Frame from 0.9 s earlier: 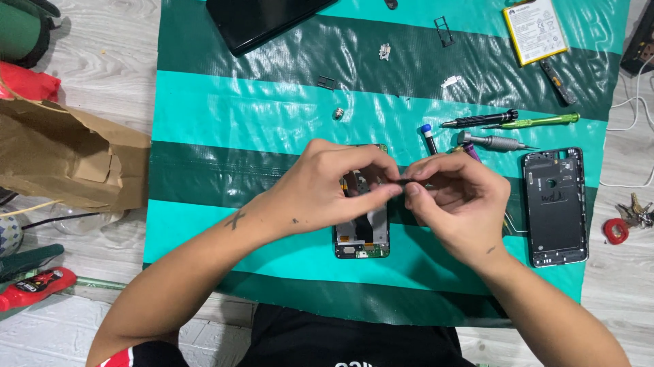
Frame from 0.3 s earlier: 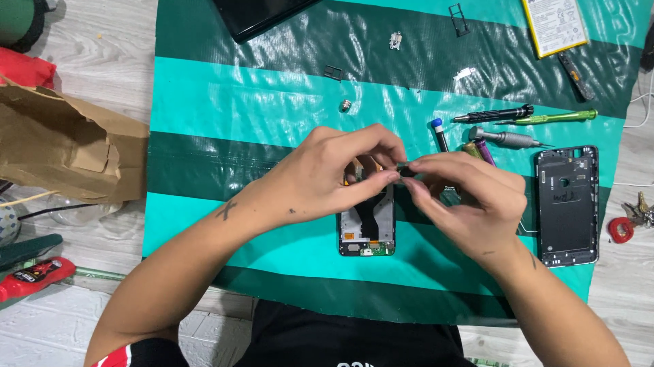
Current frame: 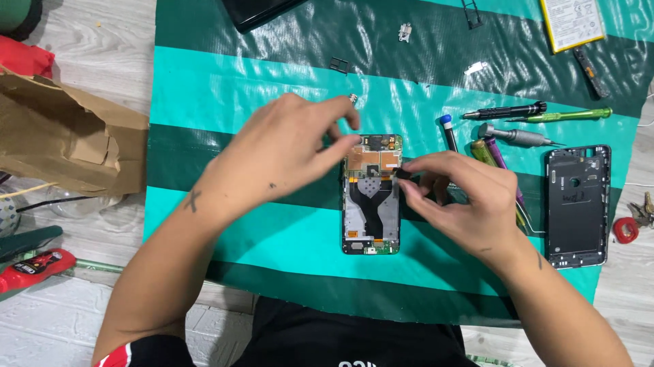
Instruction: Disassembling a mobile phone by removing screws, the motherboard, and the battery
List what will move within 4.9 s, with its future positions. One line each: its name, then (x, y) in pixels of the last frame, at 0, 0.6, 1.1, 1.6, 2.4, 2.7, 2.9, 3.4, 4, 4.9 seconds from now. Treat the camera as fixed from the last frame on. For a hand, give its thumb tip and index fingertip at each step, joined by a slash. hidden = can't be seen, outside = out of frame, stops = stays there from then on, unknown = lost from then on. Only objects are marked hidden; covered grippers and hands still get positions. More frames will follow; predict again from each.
small black fingerprint sensor with flex cable: (403, 173) (377, 172) (372, 172) stops
left hand: (352, 140)/(354, 129) (352, 182)/(349, 137) (360, 170)/(363, 135) (361, 176)/(364, 134) (363, 163)/(367, 136) (362, 164)/(365, 136) (361, 168)/(363, 135) (359, 167)/(363, 135) (369, 164)/(363, 135) (360, 186)/(360, 137)
right hand: (398, 181)/(406, 172) (378, 179)/(378, 164) (373, 178)/(371, 160) (374, 179)/(370, 159) (374, 178)/(375, 162) (374, 178)/(377, 162) (373, 178)/(370, 163) (379, 177)/(380, 160) (381, 184)/(376, 169) (373, 183)/(376, 177)

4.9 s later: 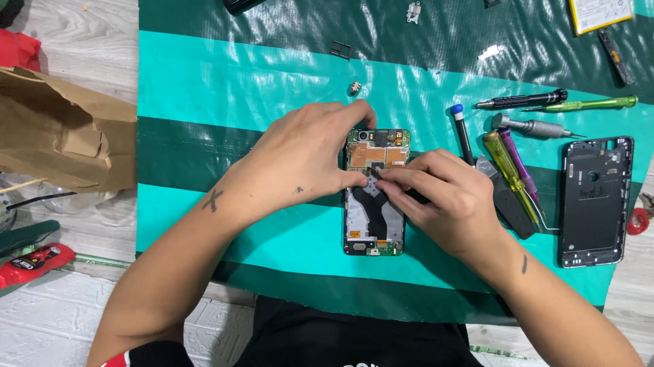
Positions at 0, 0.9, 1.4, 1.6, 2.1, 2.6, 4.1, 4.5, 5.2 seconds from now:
left hand: (366, 183)/(367, 131) (376, 169)/(369, 128) (369, 159)/(371, 127) (369, 159)/(370, 127) (365, 156)/(369, 130) (365, 132)/(366, 121) (351, 126)/(353, 122) stops
right hand: (381, 181)/(384, 174) (392, 184)/(383, 168) (423, 178)/(402, 163) (411, 187)/(394, 166) (402, 183)/(385, 165) (405, 187)/(389, 164) (394, 195)/(377, 174) (402, 201)/(379, 178) (413, 193)/(392, 173)

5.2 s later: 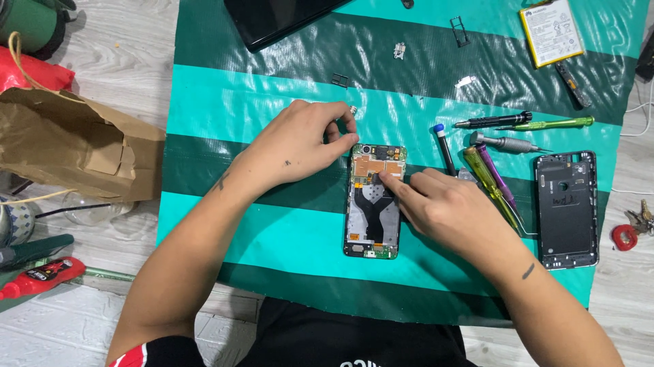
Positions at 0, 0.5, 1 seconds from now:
left hand: (349, 136)/(351, 134) (330, 92)/(327, 97) (334, 92)/(339, 70)

